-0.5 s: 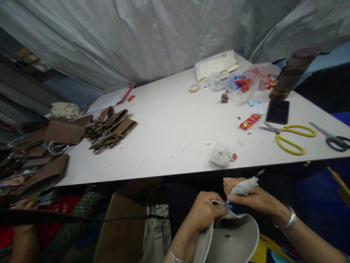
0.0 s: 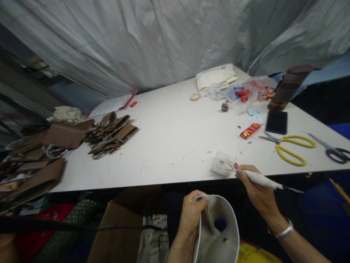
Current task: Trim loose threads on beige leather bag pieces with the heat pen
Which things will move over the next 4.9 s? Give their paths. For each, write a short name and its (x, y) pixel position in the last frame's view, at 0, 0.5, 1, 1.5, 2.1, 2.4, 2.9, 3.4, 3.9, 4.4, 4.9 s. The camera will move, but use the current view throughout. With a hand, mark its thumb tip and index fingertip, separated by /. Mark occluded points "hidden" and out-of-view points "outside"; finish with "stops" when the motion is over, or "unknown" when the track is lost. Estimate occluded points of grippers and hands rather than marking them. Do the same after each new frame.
white wrapped heat pen: (260, 180) (243, 184) (248, 185) (240, 189) (244, 210) (257, 224) (242, 217) (235, 219) (233, 229) (257, 241) (257, 240)
beige leather bag piece: (218, 231) (216, 237) (218, 244) (218, 246) (218, 248) (220, 251) (219, 249) (216, 254) outside outside outside
left hand: (213, 199)/(208, 202) (210, 199)/(205, 200) (214, 204)/(210, 204) (215, 205)/(211, 203) (214, 204)/(210, 204) (215, 205)/(210, 205) (217, 209)/(213, 206) (217, 216)/(209, 204) (217, 220)/(208, 208) (175, 204)/(172, 197) (62, 239)/(63, 224)
right hand: (239, 172)/(237, 172) (227, 175)/(227, 173) (228, 184)/(228, 188) (221, 192)/(222, 197) (220, 207)/(221, 211) (225, 217)/(224, 218) (220, 204)/(220, 205) (214, 209)/(217, 207) (213, 217)/(215, 212) (227, 218)/(229, 208) (228, 219)/(227, 209)

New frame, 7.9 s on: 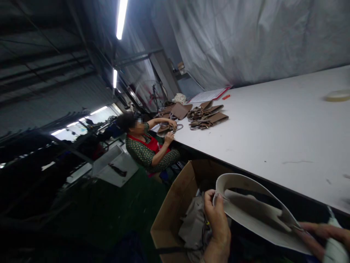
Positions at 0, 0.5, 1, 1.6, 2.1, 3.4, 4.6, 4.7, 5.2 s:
white wrapped heat pen: hidden hidden (334, 258) (326, 238) outside outside outside outside outside
beige leather bag piece: (257, 213) (263, 213) (257, 221) (264, 235) (280, 240) outside (344, 258) stops
left hand: (219, 195)/(217, 194) (221, 202)/(219, 196) (211, 185)/(213, 183) (293, 214)/(302, 206) (289, 205)/(292, 208) (340, 232)/(341, 229) (339, 229)/(340, 233) stops

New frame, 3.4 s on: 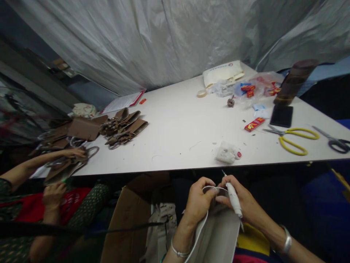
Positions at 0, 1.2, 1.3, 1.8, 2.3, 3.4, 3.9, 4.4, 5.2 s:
white wrapped heat pen: (234, 198) (261, 173) (258, 171) (246, 166) (243, 161) (240, 171) (246, 177) (252, 166) (245, 165)
beige leather bag piece: (218, 229) (223, 207) (223, 206) (223, 206) (221, 214) (224, 222) (223, 215) (217, 209) (214, 217)
left hand: (217, 192)/(217, 189) (217, 187)/(218, 190) (218, 187)/(219, 189) (218, 187)/(220, 188) (219, 189)/(220, 189) (226, 195)/(226, 194) (223, 195)/(223, 194) (215, 185)/(213, 185) (215, 186)/(212, 184)
right hand: (217, 195)/(222, 187) (241, 163)/(240, 160) (239, 161)/(240, 159) (232, 160)/(231, 158) (231, 159)/(231, 156) (226, 174)/(230, 183) (231, 175)/(232, 184) (235, 159)/(234, 158) (228, 166)/(227, 170)

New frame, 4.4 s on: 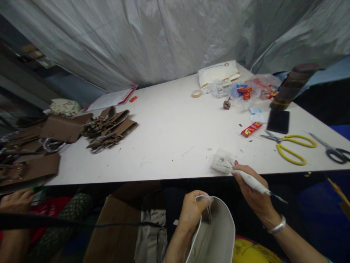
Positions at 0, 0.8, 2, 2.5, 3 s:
white wrapped heat pen: (253, 183) (246, 181) (242, 203) (234, 217) (236, 222)
beige leather bag piece: (213, 231) (210, 244) (213, 247) (216, 254) outside
left hand: (211, 201)/(208, 200) (211, 203)/(207, 199) (212, 204)/(208, 203) (211, 207)/(210, 206) (213, 215)/(210, 211)
right hand: (234, 173)/(232, 171) (226, 182)/(225, 185) (221, 204)/(220, 207) (218, 205)/(215, 205) (216, 213)/(219, 211)

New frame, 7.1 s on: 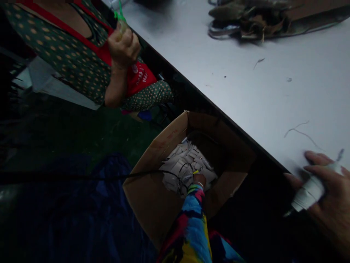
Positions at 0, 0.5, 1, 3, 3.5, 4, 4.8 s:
white wrapped heat pen: (313, 190) (309, 188) (305, 187) hidden hidden hidden hidden

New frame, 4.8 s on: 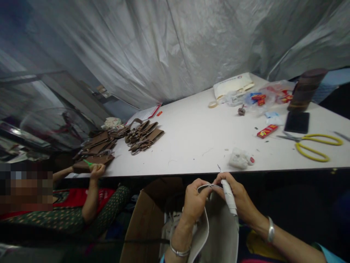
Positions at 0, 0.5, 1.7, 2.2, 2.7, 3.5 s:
white wrapped heat pen: (229, 197) (278, 183) (256, 164) (266, 168) (258, 167) (268, 165)
beige leather bag piece: (218, 228) (193, 208) (236, 211) (240, 216) (242, 217) (237, 212)
left hand: (212, 188)/(212, 190) (193, 170)/(192, 173) (236, 184)/(236, 183) (241, 187)/(241, 185) (245, 190)/(243, 189) (233, 186)/(231, 186)
right hand: (213, 186)/(215, 185) (252, 171)/(249, 170) (242, 160)/(243, 160) (247, 168)/(248, 175) (242, 169)/(249, 179) (249, 159)/(249, 160)

